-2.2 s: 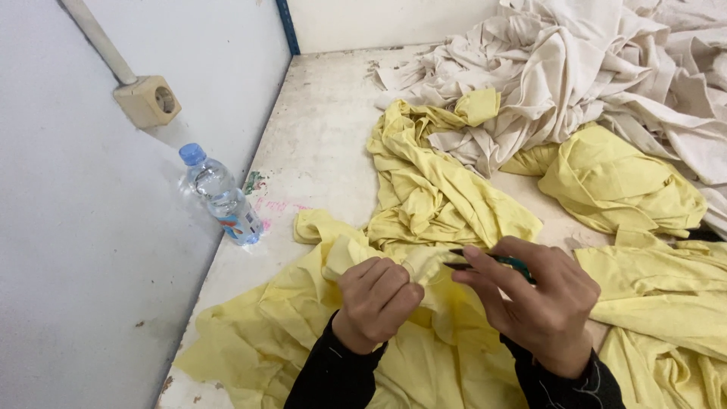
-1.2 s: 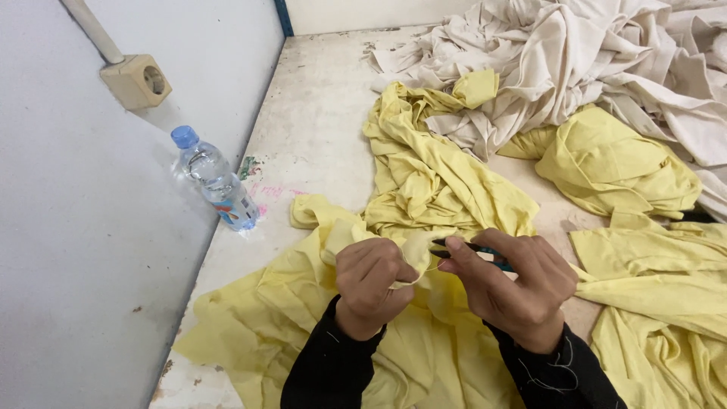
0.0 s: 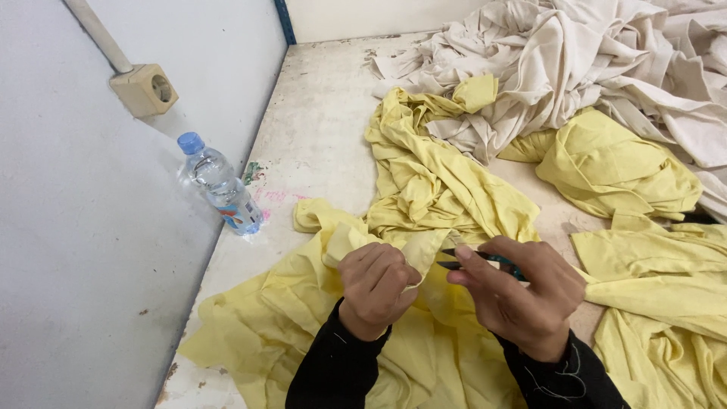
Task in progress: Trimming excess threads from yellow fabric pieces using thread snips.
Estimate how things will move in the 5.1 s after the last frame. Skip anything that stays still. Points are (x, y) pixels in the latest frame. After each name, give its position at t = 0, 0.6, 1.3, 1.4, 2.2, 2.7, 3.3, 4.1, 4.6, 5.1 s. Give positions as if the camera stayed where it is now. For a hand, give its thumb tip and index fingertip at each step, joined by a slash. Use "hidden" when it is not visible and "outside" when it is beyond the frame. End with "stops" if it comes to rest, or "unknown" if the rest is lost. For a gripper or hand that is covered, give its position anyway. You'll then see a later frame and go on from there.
green-handled thread snips: (484, 261) (485, 259) (501, 261) (505, 267) (515, 264) (537, 238) (479, 253) (563, 246) (502, 297) (501, 245)
yellow fabric garment: (398, 333) (398, 334) (395, 330) (396, 329) (396, 330) (400, 321) (400, 318) (402, 320) (401, 321) (389, 324)
left hand: (390, 266)/(403, 282) (392, 261)/(404, 289) (415, 255)/(405, 275) (401, 237)/(402, 267) (392, 237)/(397, 258) (418, 226)/(422, 253) (405, 224)/(392, 264) (419, 236)/(422, 263) (413, 241)/(406, 261) (391, 270)/(386, 282)
right hand: (451, 265)/(458, 250) (461, 261)/(463, 254) (442, 252)/(445, 251) (447, 257)/(453, 259) (472, 284)/(485, 254) (485, 226)/(478, 236) (455, 258)/(460, 241) (500, 239)/(489, 248) (474, 249)/(461, 264) (495, 224)/(469, 214)

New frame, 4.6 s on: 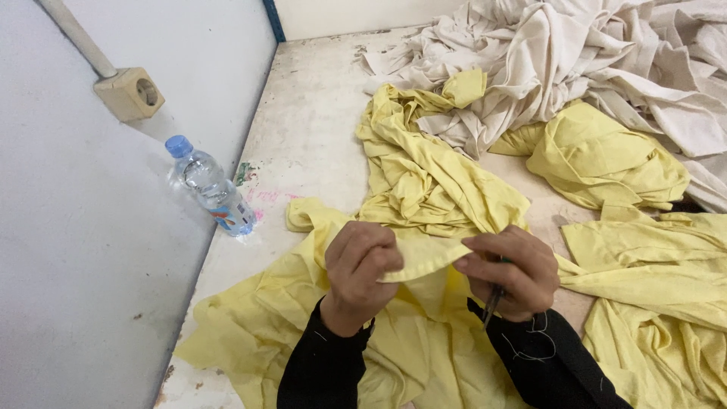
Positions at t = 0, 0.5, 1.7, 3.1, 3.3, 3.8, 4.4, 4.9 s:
green-handled thread snips: (495, 295) (493, 243) (602, 328) (491, 266) (447, 285) (464, 273) (483, 275) (478, 292)
yellow fabric garment: (394, 324) (382, 327) (403, 329) (370, 354) (387, 354) (398, 343) (399, 341) (403, 340)
left hand: (404, 242)/(397, 262) (381, 273)/(377, 285) (361, 237)/(355, 195) (375, 258)/(391, 271) (399, 258)/(397, 292) (411, 254)/(395, 293) (411, 253)/(394, 291) (383, 268)/(387, 286)
right hand: (467, 248)/(453, 263) (487, 221)/(460, 211) (565, 317)/(553, 317) (466, 281)/(493, 238) (420, 294)/(439, 273) (433, 277)/(445, 266) (459, 278)/(466, 256) (449, 258)/(457, 255)

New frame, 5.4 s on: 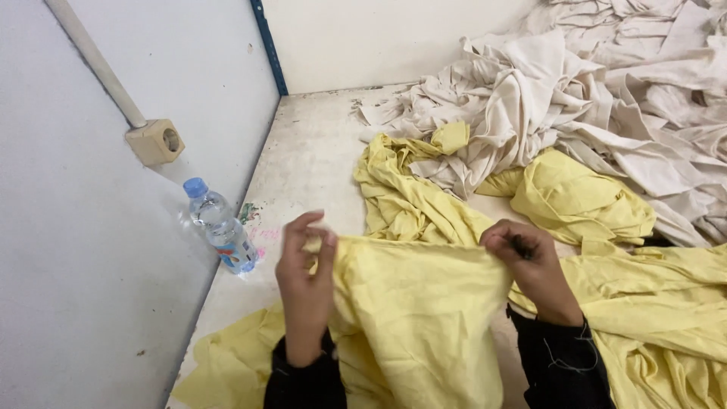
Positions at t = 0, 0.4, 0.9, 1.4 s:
green-handled thread snips: (521, 247) (500, 254) (493, 265) (492, 260)
yellow fabric garment: (392, 324) (395, 331) (410, 342) (413, 338)
left hand: (339, 235)/(328, 221) (365, 236)/(383, 241) (439, 262)/(440, 263) (443, 262)/(440, 259)
right hand: (483, 237)/(477, 241) (458, 263)/(460, 258) (449, 274)/(445, 256) (446, 261)/(444, 248)

